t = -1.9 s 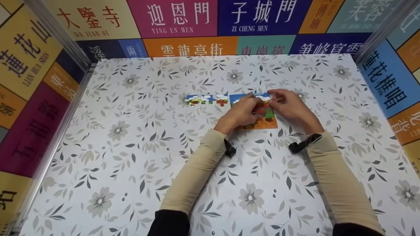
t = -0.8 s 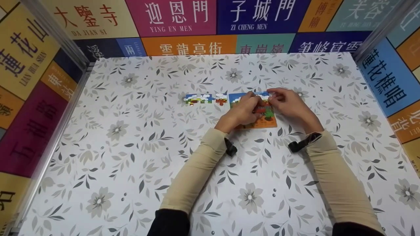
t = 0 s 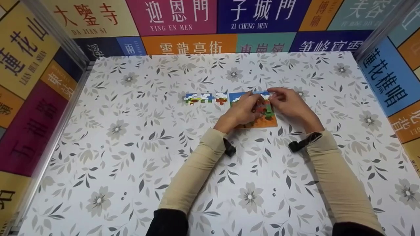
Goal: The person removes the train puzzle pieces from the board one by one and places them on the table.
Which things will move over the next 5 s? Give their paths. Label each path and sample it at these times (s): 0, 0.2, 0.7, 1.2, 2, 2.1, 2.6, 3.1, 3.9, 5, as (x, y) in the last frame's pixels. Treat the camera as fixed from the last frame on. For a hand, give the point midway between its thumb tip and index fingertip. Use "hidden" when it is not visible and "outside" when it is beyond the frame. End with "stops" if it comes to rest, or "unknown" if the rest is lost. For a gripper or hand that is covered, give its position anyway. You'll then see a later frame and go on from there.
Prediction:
red train carriage puzzle piece with green edge: (266, 108) (265, 108) (265, 108) (264, 107) (258, 103) (255, 101) (243, 95) (229, 97) (221, 109) (222, 110)
left hand: (267, 105) (268, 105) (268, 105) (267, 106) (263, 100) (262, 98) (246, 94) (233, 96) (224, 107) (224, 109)

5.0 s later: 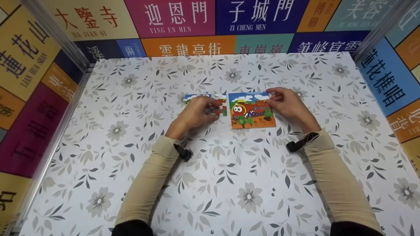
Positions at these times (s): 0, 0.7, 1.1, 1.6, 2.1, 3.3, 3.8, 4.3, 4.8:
left hand: (223, 109) (226, 108) (241, 108) (253, 106) (254, 105) (256, 103) (256, 103) (255, 102) (252, 100)

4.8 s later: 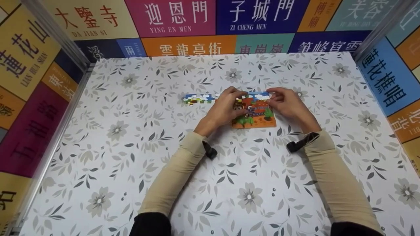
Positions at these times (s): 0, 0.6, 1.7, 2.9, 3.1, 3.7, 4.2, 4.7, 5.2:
red train body puzzle piece with blue wheels: (247, 106) (238, 102) (214, 106) (205, 111) stops
left hand: (252, 100) (242, 98) (216, 102) (207, 108) (208, 109) (209, 108) (230, 109) (245, 110) (246, 110)

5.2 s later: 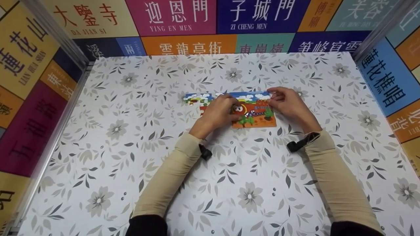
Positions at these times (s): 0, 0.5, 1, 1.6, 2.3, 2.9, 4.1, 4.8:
train face puzzle piece: (240, 109) (239, 108) (239, 107) (239, 107) (238, 103) (231, 94) (200, 98) (192, 111)
left hand: (246, 109) (247, 108) (246, 106) (246, 106) (244, 101) (232, 94) (202, 97) (195, 109)

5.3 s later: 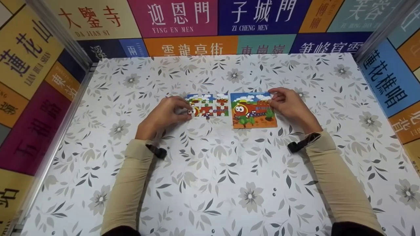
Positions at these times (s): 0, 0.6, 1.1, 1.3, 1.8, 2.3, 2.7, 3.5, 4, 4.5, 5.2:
left hand: (197, 111) (218, 114) (247, 120) (256, 119) (266, 119) (270, 117) (270, 117) (271, 113) stops

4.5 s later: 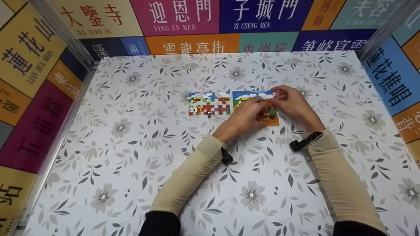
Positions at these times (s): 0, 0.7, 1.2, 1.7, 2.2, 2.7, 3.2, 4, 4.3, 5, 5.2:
orange corner puzzle piece with cactus: (270, 114) (268, 112) (247, 101) (235, 100) (225, 112) (226, 122) (226, 122) (226, 122) hidden hidden hidden
left hand: (273, 112) (271, 110) (255, 100) (239, 98) (228, 109) (229, 120) (228, 121) (232, 121) (242, 117) (262, 115) (264, 114)

